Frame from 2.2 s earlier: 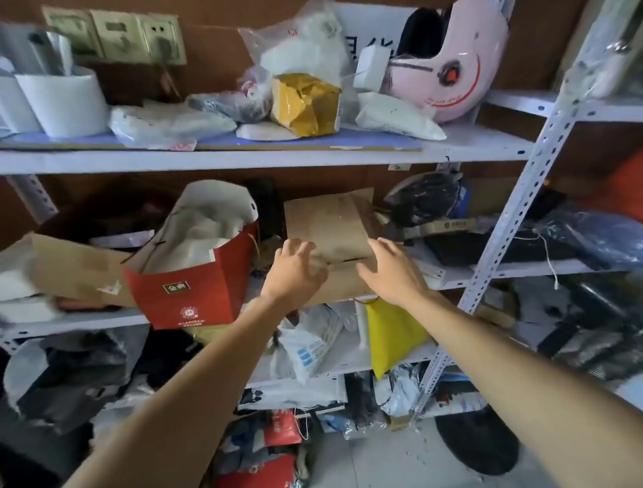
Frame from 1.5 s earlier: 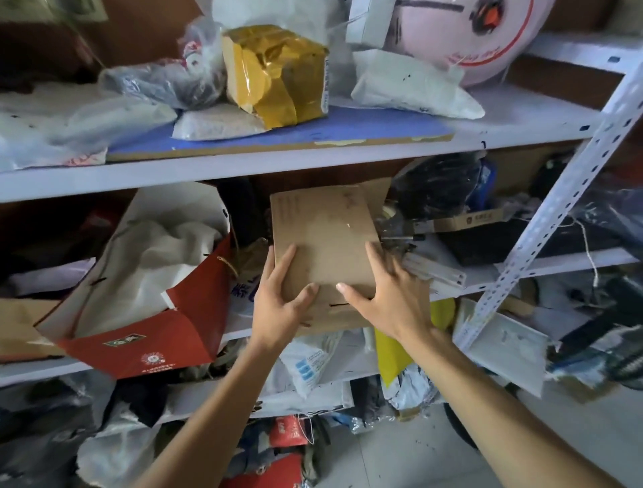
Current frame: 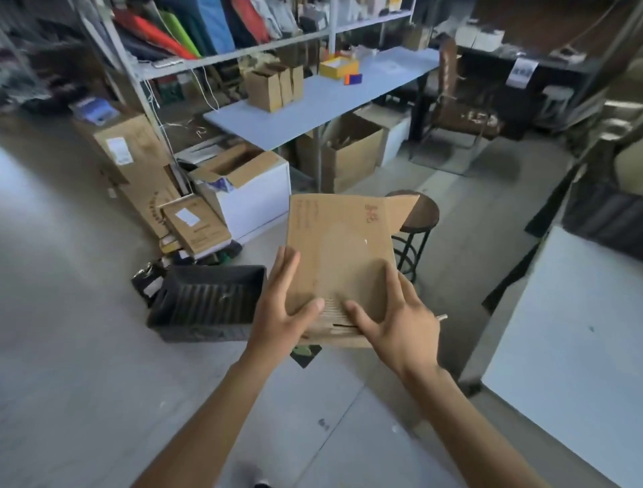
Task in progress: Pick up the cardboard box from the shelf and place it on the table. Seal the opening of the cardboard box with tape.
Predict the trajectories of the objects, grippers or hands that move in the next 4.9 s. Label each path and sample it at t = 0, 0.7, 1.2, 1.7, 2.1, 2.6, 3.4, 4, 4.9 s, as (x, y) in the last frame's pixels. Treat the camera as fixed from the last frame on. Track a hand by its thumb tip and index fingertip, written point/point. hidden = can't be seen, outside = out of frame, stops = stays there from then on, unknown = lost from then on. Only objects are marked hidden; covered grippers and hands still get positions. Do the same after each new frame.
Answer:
brown cardboard box: (339, 264) (323, 114) (338, 71) (343, 46) (354, 38) (351, 32) (344, 56) (346, 58) (340, 68)
left hand: (322, 300)/(299, 249) (313, 138)/(302, 113) (332, 90)/(324, 74) (338, 61)/(332, 51) (349, 51)/(343, 44) (349, 43)/(340, 38) (353, 64)/(338, 62) (342, 61)/(322, 59) (348, 64)/(337, 67)
right hand: (345, 300)/(385, 261) (326, 138)/(355, 128) (341, 87)/(359, 78) (345, 59)/(360, 52) (357, 50)/(366, 45) (356, 41)/(359, 39) (352, 56)/(342, 55) (356, 60)/(351, 57) (355, 72)/(350, 70)

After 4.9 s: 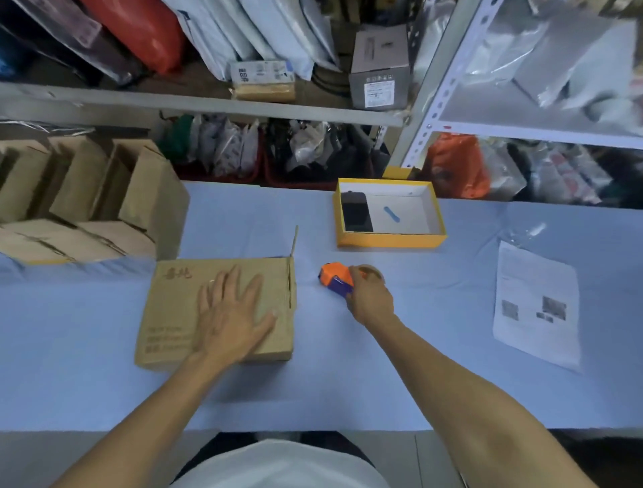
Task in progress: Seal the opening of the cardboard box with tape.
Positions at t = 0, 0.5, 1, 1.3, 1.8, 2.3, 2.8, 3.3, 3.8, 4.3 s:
orange and blue tape dispenser: (347, 280) (332, 282) (323, 281) (319, 281) (319, 285) (315, 288) (328, 278) (320, 269) stops
left hand: (272, 309)/(255, 277) (268, 291)/(265, 269) (290, 274)/(297, 276) (287, 272)/(297, 272) (293, 289)/(298, 280) (272, 291)/(286, 289) (245, 270)/(250, 268) (251, 267)/(242, 266) (296, 273)/(281, 251) (287, 292)/(283, 280)
right hand: (354, 295)/(354, 271) (330, 292)/(334, 258) (317, 308)/(320, 261) (315, 307)/(316, 261) (315, 313)/(313, 265) (313, 316)/(308, 269) (328, 301)/(326, 260) (324, 284)/(317, 252) (322, 287)/(316, 254) (324, 290)/(318, 255)

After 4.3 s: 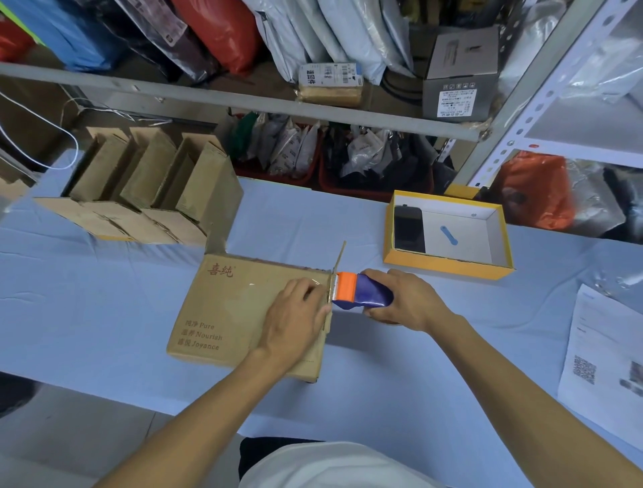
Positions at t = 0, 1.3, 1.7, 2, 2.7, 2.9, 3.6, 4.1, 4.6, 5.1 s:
orange and blue tape dispenser: (362, 291) (346, 296) (351, 319) (373, 304) (353, 314) (352, 313) (373, 320) (365, 322) (364, 325) (400, 335)
left hand: (324, 306)/(321, 292) (336, 303)/(323, 289) (333, 301)/(333, 288) (327, 300)/(326, 302) (320, 300)/(324, 309) (312, 304)/(313, 312) (278, 308)/(269, 317) (316, 328)/(324, 321) (320, 324)/(325, 312) (332, 334)/(328, 311)
right hand: (364, 310)/(362, 271) (350, 308)/(355, 285) (348, 335)/(361, 315) (369, 323)/(379, 291) (341, 343)/(350, 292) (340, 343)/(350, 290) (370, 341)/(371, 297) (361, 342)/(367, 298) (360, 346)/(366, 302) (403, 357)/(399, 314)

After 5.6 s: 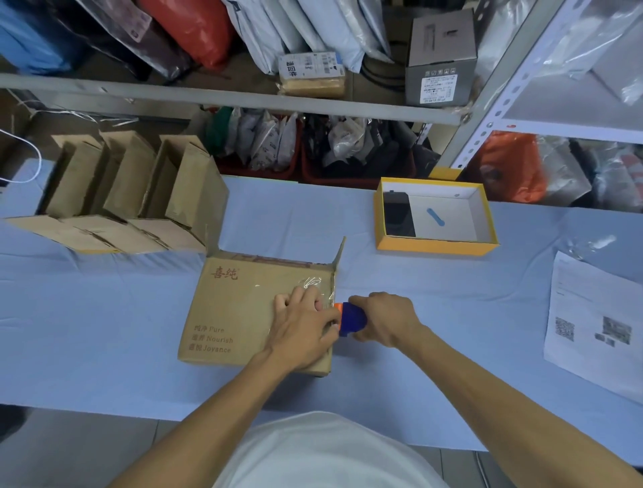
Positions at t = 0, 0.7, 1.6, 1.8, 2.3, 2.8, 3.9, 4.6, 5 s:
brown cardboard box: (259, 313) (259, 317) (259, 321) (259, 318) (261, 319) (261, 319) (257, 329) (238, 351) (253, 381)
orange and blue tape dispenser: (351, 318) (388, 321) (372, 345) (366, 342) (393, 348) (348, 355) (379, 319) (388, 355) (388, 355)
left hand: (334, 322)/(331, 321) (329, 307)/(344, 295) (287, 326)/(283, 342) (294, 325)/(277, 326) (328, 346)/(336, 334) (332, 345)/(340, 341) (326, 361)/(326, 329) (280, 393)/(266, 397) (259, 407)/(256, 393)
right hand: (353, 335)/(354, 309) (382, 344)/(384, 304) (368, 371)/(366, 323) (366, 362)/(363, 315) (394, 367)/(386, 323) (351, 366)/(356, 345) (378, 346)/(375, 309) (283, 400)/(289, 360) (292, 384)/(298, 334)

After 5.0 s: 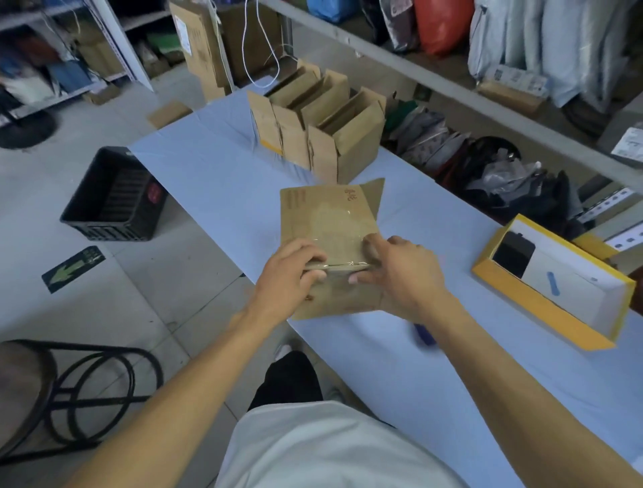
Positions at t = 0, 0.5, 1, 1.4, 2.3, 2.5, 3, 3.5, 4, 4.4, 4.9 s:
brown cardboard box: (330, 247) (357, 267) (358, 251) (357, 254) (360, 261) (358, 259) (360, 257) (354, 201) (341, 216) (352, 213) (348, 199)
left hand: (319, 270)/(323, 259) (337, 215)/(339, 203) (338, 190)/(344, 190) (339, 191)/(338, 197) (373, 231)/(356, 204) (368, 211)/(361, 200) (362, 197)/(365, 200) (360, 182)/(359, 187) (315, 201)/(316, 182) (320, 189)/(334, 165) (330, 173)/(337, 183)
right hand: (349, 275)/(373, 252) (345, 216)/(352, 213) (366, 196)/(371, 210) (346, 196)/(358, 206) (374, 227)/(382, 214) (376, 202)/(380, 204) (374, 200)/(373, 203) (383, 176)/(402, 163) (356, 243)/(381, 232) (361, 241)/(390, 243) (369, 194)/(381, 210)

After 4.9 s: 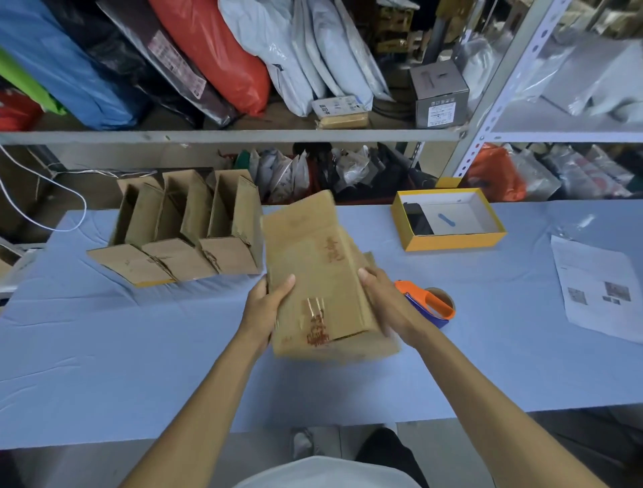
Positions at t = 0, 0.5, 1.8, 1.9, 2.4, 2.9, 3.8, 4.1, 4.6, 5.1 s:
brown cardboard box: (321, 282) (335, 294) (359, 307) (364, 305) (363, 303) (363, 303) (367, 298) (362, 300) (365, 301) (370, 298)
orange and blue tape dispenser: (428, 304) (428, 304) (458, 280) (465, 277) (441, 279) (449, 263) (447, 269) (429, 269) (441, 284) (457, 271)
left hand: (297, 275)/(297, 274) (367, 296)/(363, 253) (419, 260)/(405, 255) (420, 255)/(416, 259) (404, 274)/(413, 282) (384, 260)/(390, 271) (425, 275)/(418, 272) (408, 273)/(412, 273) (420, 273)/(412, 272) (424, 263)/(431, 271)
right hand: (358, 270)/(354, 269) (384, 260)/(375, 246) (464, 282)/(459, 257) (461, 290)/(466, 259) (445, 298)/(439, 259) (454, 280)/(442, 248) (458, 284)/(443, 255) (440, 283)/(424, 258) (449, 298)/(441, 278) (461, 293)/(449, 254)

